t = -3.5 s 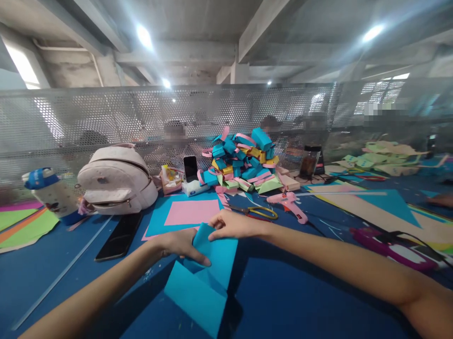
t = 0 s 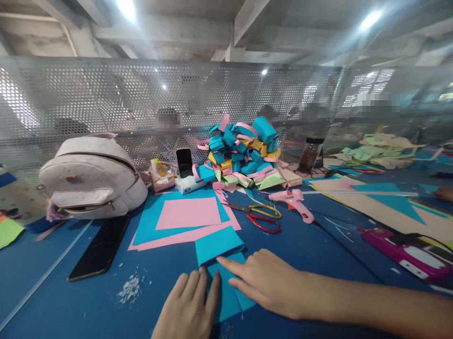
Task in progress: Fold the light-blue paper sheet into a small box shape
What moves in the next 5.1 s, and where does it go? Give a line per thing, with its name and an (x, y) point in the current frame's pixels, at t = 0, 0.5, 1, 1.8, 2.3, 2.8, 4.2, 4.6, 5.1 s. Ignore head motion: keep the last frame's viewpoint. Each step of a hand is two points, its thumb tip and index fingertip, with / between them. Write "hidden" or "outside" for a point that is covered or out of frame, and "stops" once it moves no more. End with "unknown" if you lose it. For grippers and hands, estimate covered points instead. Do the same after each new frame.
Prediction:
light-blue folded paper: (224, 271) (228, 271) (229, 268) (229, 264) (228, 265) (228, 267) (209, 238) (206, 238) (204, 243)
left hand: (224, 322)/(219, 273) outside/(229, 270) outside/(232, 274) outside/(237, 276) outside/(236, 277) (232, 307)/(237, 279) (195, 247)/(199, 216) (201, 252)/(199, 249) (200, 249)/(184, 256)
right hand: (233, 279)/(220, 258) (241, 278)/(227, 262) (245, 272)/(227, 265) (243, 264)/(235, 257) (242, 262)/(238, 262) (258, 271)/(234, 265) unknown

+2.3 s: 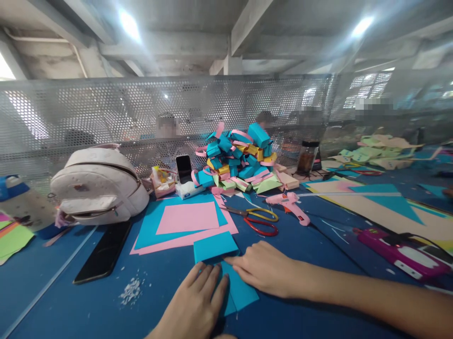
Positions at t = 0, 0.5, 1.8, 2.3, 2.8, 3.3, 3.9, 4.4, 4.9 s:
light-blue folded paper: (224, 266) (223, 267) (205, 240) (202, 240) (200, 245) (194, 237) (169, 221) (182, 224) (182, 225)
left hand: outside/(231, 278) (226, 306)/(231, 280) (191, 249)/(195, 220) (198, 254)/(196, 251) (196, 251)/(182, 258) (191, 251)/(175, 253) (184, 228)/(174, 242) (186, 240)/(186, 227) (170, 229)/(183, 225)
right hand: (237, 263)/(234, 263) (251, 271)/(229, 266) unknown

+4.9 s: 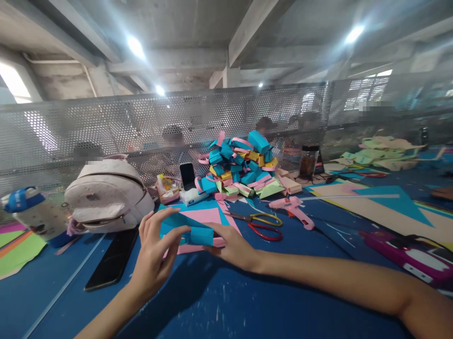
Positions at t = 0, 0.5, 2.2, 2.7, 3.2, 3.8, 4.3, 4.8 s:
light-blue folded paper: (189, 230) (190, 244) (196, 245) stops
pink hot glue gun: (292, 208) (292, 208) (292, 208) (292, 203) (252, 224) (239, 228) (239, 228) (242, 226)
left hand: (178, 233)/(190, 229) (179, 234)/(183, 235) (186, 248)/(193, 242) (189, 249)/(199, 241) (189, 247)/(200, 239) stops
right hand: (205, 248)/(195, 225) (210, 252)/(190, 235) (300, 224)/(316, 233) (291, 208)/(291, 217) (256, 232)/(258, 247) (241, 238)/(246, 252) (242, 237)/(250, 251) (245, 235)/(256, 248)

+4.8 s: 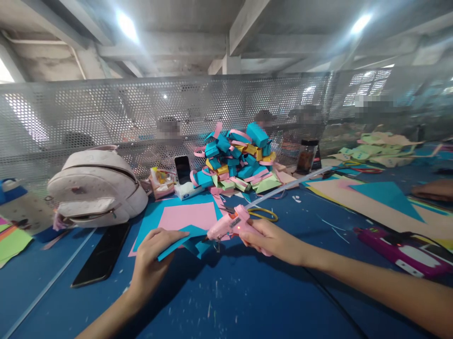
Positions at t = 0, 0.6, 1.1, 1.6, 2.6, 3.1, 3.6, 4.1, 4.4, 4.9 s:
light-blue folded paper: (189, 241) (191, 241) (192, 240) (192, 241) (194, 241) (194, 243) (195, 242) (198, 245) stops
pink hot glue gun: (236, 224) (241, 222) (244, 229) (249, 231) (291, 199) stops
left hand: (179, 242)/(190, 236) (180, 242)/(190, 236) (183, 244)/(190, 237) (182, 243)/(190, 237) (182, 243)/(191, 238) (181, 246)/(192, 240) (180, 248)/(192, 242) (182, 255)/(195, 245) (182, 256)/(198, 248) (183, 256)/(198, 249)
right hand: (239, 233)/(250, 246) (243, 231)/(247, 240) (248, 239)/(239, 239) (253, 241)/(258, 247) (295, 201)/(300, 213) (237, 265)/(225, 221) (214, 261)/(205, 229) (215, 260)/(208, 229) stops

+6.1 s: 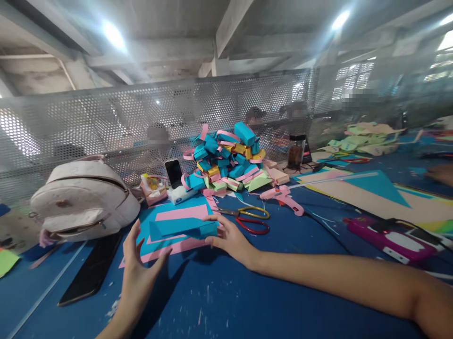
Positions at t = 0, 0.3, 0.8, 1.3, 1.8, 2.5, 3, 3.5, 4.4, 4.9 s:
light-blue folded paper: (184, 228) (187, 223) (190, 217) (200, 249) (202, 255) (202, 257) (201, 258) (197, 251) (199, 252) (199, 255)
left hand: (165, 244)/(141, 221) (182, 248)/(162, 226) (195, 225)/(180, 211) (198, 249)/(194, 219) (204, 254)/(193, 223) (205, 257)/(194, 226) (203, 253)/(195, 226) (194, 235)/(195, 224) (201, 247)/(196, 226) (204, 249)/(197, 228)
right hand: (205, 242)/(205, 221) (206, 237)/(207, 219) (205, 247)/(207, 225) (212, 243)/(196, 234) (211, 247)/(209, 240) (212, 251)/(212, 246) (211, 251)/(211, 247) (211, 246)/(211, 243) (211, 249)/(211, 245) (209, 251)/(209, 247)

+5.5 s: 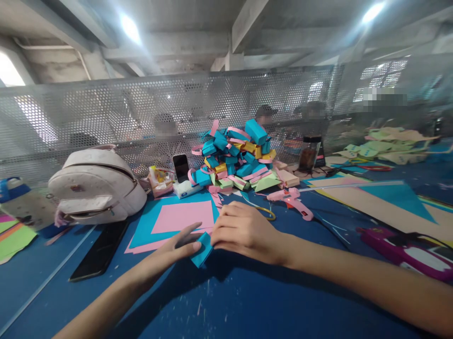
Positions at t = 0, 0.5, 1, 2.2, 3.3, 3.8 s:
right hand: (214, 245)/(212, 243) (214, 246)/(213, 244) (215, 243)/(214, 242) (210, 249)/(213, 249) (207, 257)/(209, 254) (207, 257)/(209, 255)

